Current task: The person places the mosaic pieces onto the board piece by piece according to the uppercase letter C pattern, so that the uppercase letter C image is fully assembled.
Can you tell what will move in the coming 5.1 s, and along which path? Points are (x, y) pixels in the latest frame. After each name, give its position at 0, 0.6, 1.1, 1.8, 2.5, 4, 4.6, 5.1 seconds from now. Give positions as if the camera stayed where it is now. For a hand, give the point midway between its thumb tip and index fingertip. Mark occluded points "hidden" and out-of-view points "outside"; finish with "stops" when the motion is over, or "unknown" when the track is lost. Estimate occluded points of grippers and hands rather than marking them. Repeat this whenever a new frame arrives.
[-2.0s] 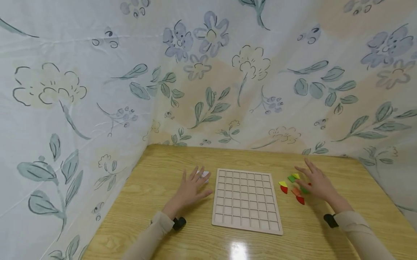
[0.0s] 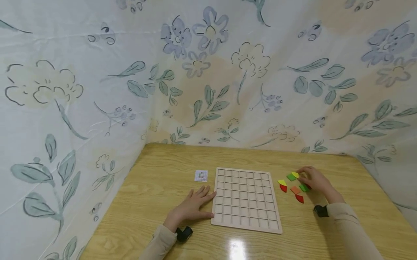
yellow quarter-circle mosaic piece: (295, 174) (295, 172) (291, 172) (280, 177) (265, 176) (243, 177) (240, 179) (239, 178)
right hand: (299, 176) (299, 174) (295, 173) (284, 179) (268, 178) (246, 180) stops

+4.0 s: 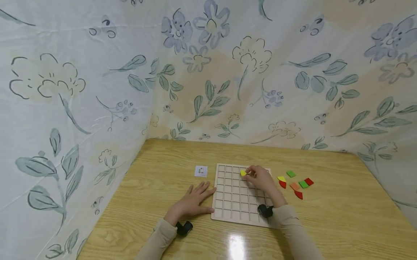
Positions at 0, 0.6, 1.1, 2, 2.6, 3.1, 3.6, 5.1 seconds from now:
right hand: (246, 176) (243, 178) (243, 175) (242, 175) (241, 175) (240, 176) (240, 176) (268, 180)

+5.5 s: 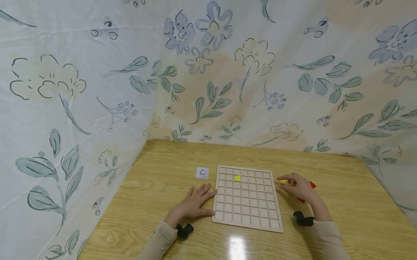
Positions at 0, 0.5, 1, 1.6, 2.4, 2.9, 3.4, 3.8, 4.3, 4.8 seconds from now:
red square mosaic piece: (313, 185) (313, 185) (313, 185) (313, 185) (312, 186) (312, 186) (314, 183) (307, 179) (295, 177) (285, 175)
right hand: (280, 183) (296, 182) (309, 183) (314, 185) (316, 187) (318, 188) (318, 185) (312, 182) (300, 179) (288, 178)

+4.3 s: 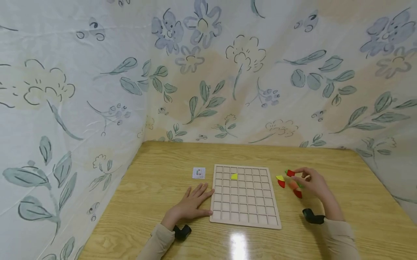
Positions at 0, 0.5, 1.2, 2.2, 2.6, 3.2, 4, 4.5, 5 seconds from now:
red square mosaic piece: (291, 173) (280, 172) (261, 171) (244, 174) (242, 176) stops
right hand: (296, 175) (284, 175) (265, 173) (248, 176) (246, 178) (244, 179) (253, 176) (265, 173) (279, 174)

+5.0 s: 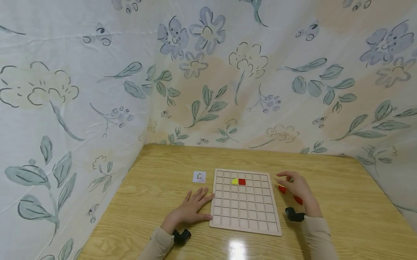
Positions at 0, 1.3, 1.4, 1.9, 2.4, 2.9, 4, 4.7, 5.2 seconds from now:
yellow quarter-circle mosaic piece: (281, 185) (280, 183) (280, 182) (278, 183) (276, 181) (273, 179) (257, 184) stops
right hand: (279, 179) (281, 184) (280, 184) (279, 184) (277, 182) (274, 180) (257, 186) stops

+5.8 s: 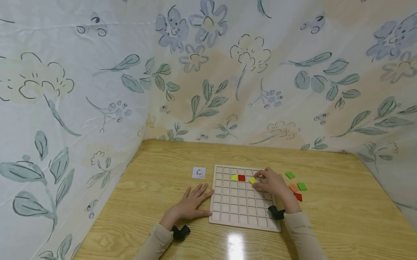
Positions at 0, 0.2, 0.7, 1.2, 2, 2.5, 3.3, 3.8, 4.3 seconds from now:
right hand: (255, 182) (255, 181) (254, 180) (253, 181) (264, 181) (279, 178) (293, 177) stops

